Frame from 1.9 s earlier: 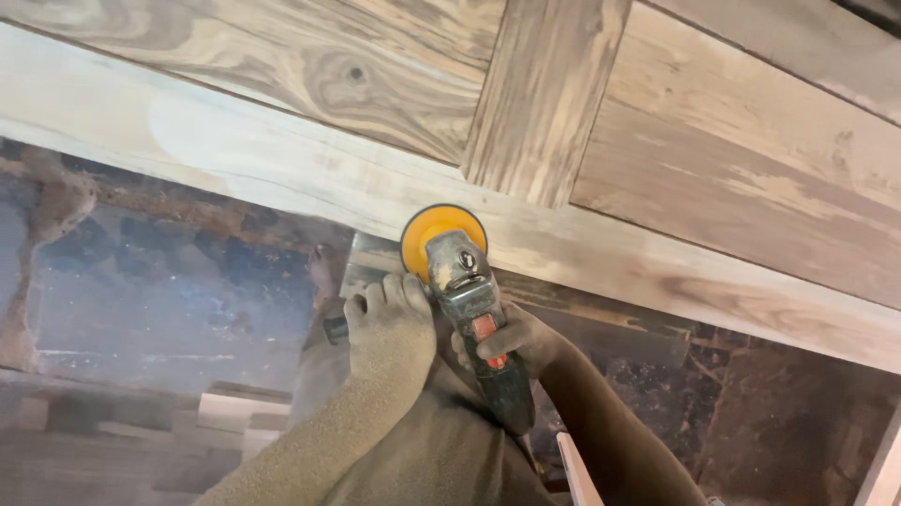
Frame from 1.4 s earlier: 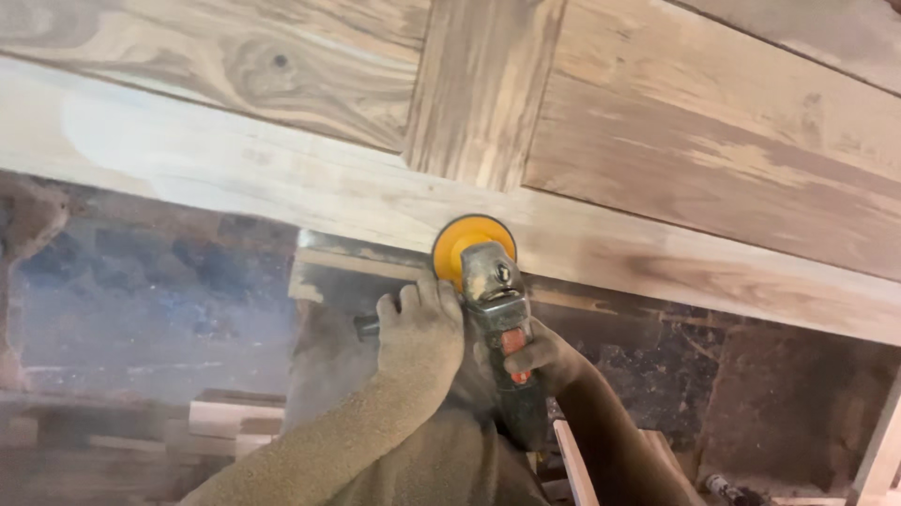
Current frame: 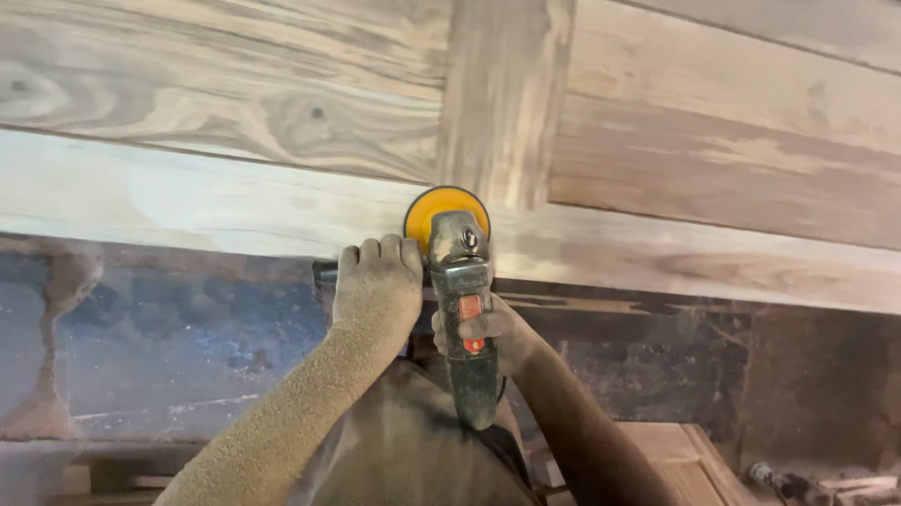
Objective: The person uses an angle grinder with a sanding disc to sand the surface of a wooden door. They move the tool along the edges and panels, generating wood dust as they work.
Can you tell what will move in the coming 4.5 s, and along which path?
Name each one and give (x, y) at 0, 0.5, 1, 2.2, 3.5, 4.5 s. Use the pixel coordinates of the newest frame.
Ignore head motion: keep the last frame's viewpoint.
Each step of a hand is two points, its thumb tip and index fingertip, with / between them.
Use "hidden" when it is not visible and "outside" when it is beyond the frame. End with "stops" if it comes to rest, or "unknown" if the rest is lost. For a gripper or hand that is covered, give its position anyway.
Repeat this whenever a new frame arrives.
angle grinder with yellow sanding disc: (463, 292) (326, 263) (210, 260) outside outside outside
left hand: (403, 277)/(399, 252) (264, 245)/(258, 221) (139, 260)/(125, 243) outside outside outside
right hand: (462, 330)/(443, 313) (321, 296)/(310, 283) (215, 291)/(209, 280) outside outside outside

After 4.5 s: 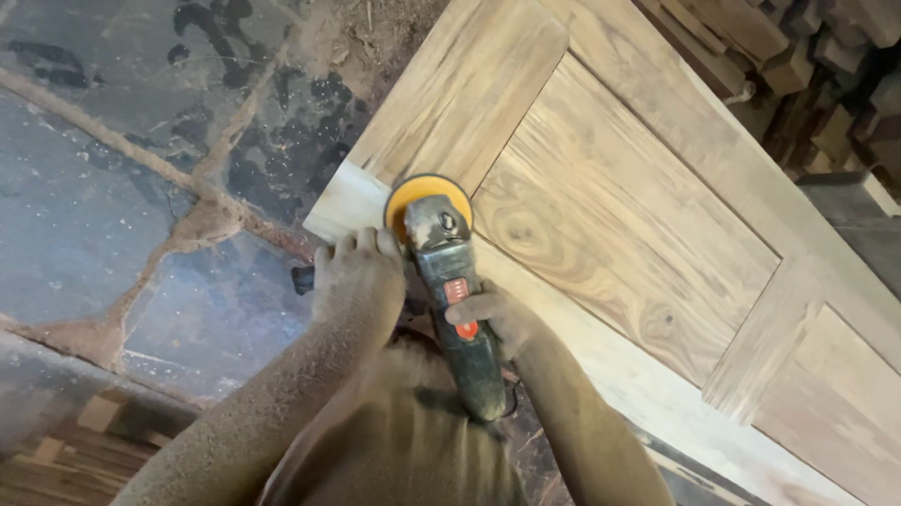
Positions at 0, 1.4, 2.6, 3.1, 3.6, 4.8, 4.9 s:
angle grinder with yellow sanding disc: (450, 281) (449, 277) (408, 242) (455, 284) (426, 264) (452, 279) (424, 254)
left hand: (386, 264)/(379, 248) (384, 255)/(379, 241) (338, 229)/(331, 208) (393, 264)/(388, 246) (360, 260)/(356, 232) (390, 270)/(383, 245) (360, 252)/(350, 227)
right hand: (455, 317)/(436, 287) (450, 309)/(439, 291) (411, 272)/(403, 256) (459, 318)/(438, 297) (433, 297)/(418, 269) (459, 315)/(442, 283) (433, 287)/(423, 261)

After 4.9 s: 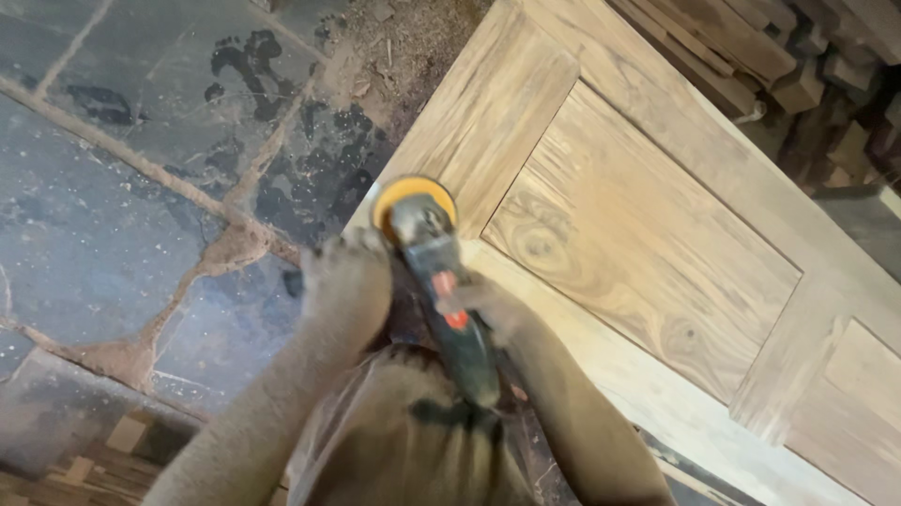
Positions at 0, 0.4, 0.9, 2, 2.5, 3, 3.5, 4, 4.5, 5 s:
angle grinder with yellow sanding disc: (438, 275) (449, 281) (429, 211) (440, 239) (412, 269) (433, 265) (409, 289) (473, 278) (429, 294) (448, 296)
left hand: (376, 274)/(367, 250) (383, 272)/(375, 247) (363, 191)/(358, 169) (375, 219)/(371, 199) (344, 244)/(340, 230) (365, 240)/(363, 226) (342, 272)/(335, 261) (410, 243)/(402, 228) (380, 266)/(373, 253) (392, 262)/(386, 248)
right hand: (446, 308)/(436, 282) (452, 310)/(438, 287) (433, 235)/(408, 230) (443, 269)/(414, 263) (417, 299)/(391, 283) (437, 300)/(411, 283) (419, 323)/(393, 312) (482, 311)/(451, 307) (434, 328)/(418, 313) (457, 328)/(431, 312)

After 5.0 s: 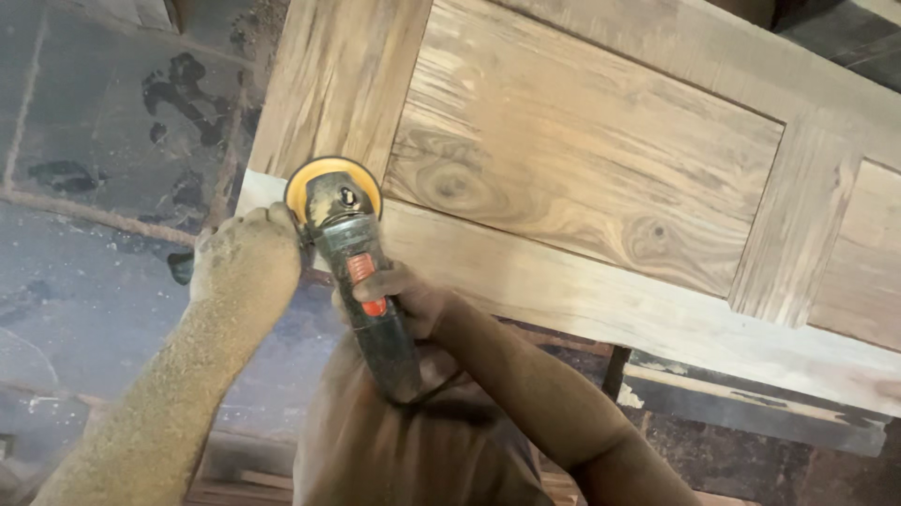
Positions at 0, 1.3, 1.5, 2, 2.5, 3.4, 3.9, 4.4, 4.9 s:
angle grinder with yellow sanding disc: (353, 261) (348, 300) (333, 297) (298, 251) (326, 149) (270, 252) (304, 246) (361, 257) (436, 284)
left hand: (281, 243)/(274, 231) (276, 311)/(278, 304) (258, 314)/(260, 303) (216, 249)/(219, 241) (246, 128)/(246, 119) (188, 250)/(193, 243) (225, 249)/(230, 247) (283, 255)/(284, 249) (367, 277)/(367, 272)
right hand: (360, 291)/(340, 282) (367, 346)/(371, 284) (345, 337)/(349, 284) (306, 292)/(297, 258) (326, 178)/(317, 178) (275, 288)/(265, 285) (308, 285)/(302, 263) (379, 296)/(366, 278) (457, 328)/(434, 307)

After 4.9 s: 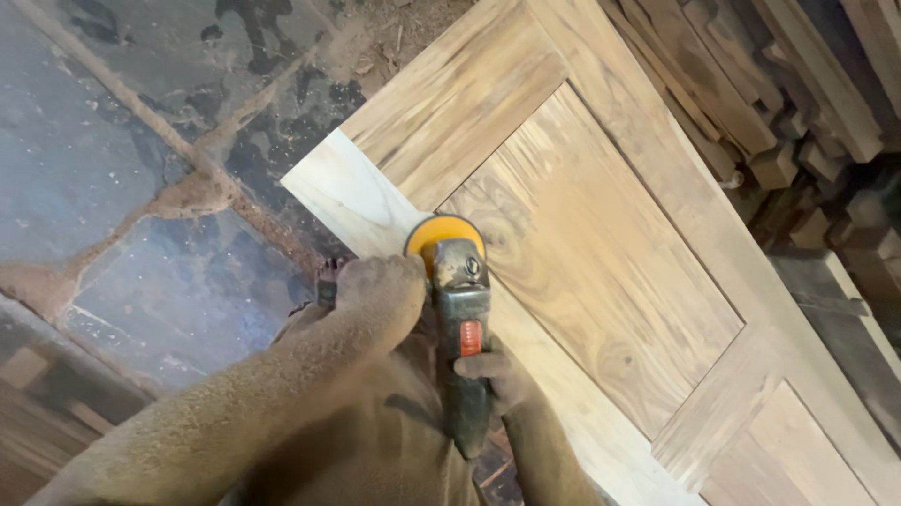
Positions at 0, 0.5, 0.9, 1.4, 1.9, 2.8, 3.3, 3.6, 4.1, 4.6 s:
angle grinder with yellow sanding disc: (463, 320) (467, 334) (360, 240) (413, 311) (462, 347) (548, 401) (440, 299) (378, 225) (445, 178) (478, 165)
left hand: (407, 285)/(407, 280) (410, 301)/(410, 287) (286, 220)/(285, 211) (345, 288)/(344, 283) (402, 322)/(400, 315) (504, 371)/(502, 353) (381, 261)/(372, 261) (316, 196)/(306, 187) (399, 122)/(400, 112) (437, 103)/(436, 95)
right hand: (465, 368)/(444, 339) (472, 384)/(452, 346) (369, 283)/(351, 252) (421, 366)/(402, 327) (468, 400)/(444, 356) (545, 451)/(520, 415) (448, 344)/(427, 309) (382, 267)/(363, 244) (437, 211)/(420, 189) (469, 191)/(447, 180)

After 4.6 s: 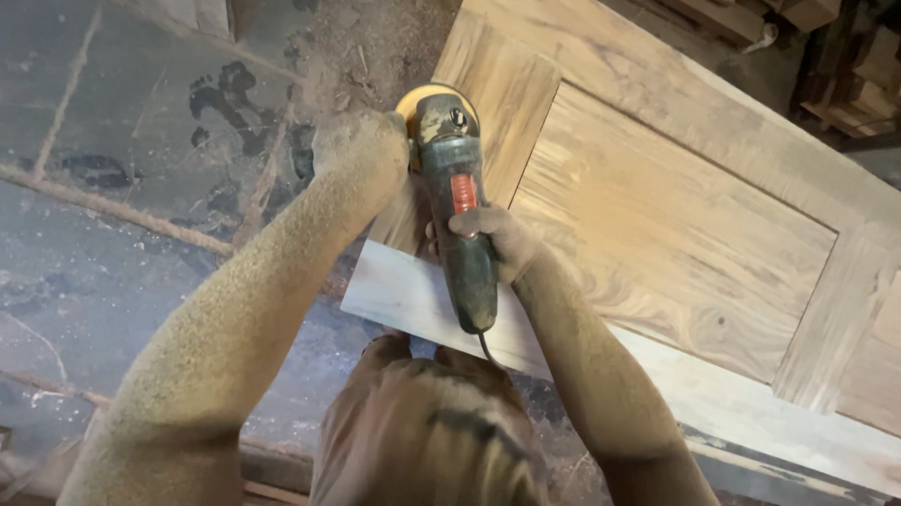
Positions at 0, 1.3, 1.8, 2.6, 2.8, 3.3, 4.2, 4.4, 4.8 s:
angle grinder with yellow sanding disc: (456, 190) (358, 271) (357, 302) (446, 215) (430, 251) (382, 287) (424, 250) (442, 272) (381, 313)
left hand: (393, 149)/(391, 139) (299, 241)/(294, 234) (292, 279)/(288, 274) (382, 172)/(376, 171) (370, 209)/(366, 205) (321, 258)/(317, 251) (355, 218)/(349, 211) (382, 234)/(376, 226) (327, 281)/(318, 280)
right hand: (456, 223)/(433, 216) (355, 319)/(339, 299) (362, 356)/(343, 326) (444, 253)/(422, 239) (430, 290)/(413, 272) (381, 337)/(365, 317) (422, 294)/(408, 281) (445, 321)/(425, 303) (380, 370)/(367, 341)

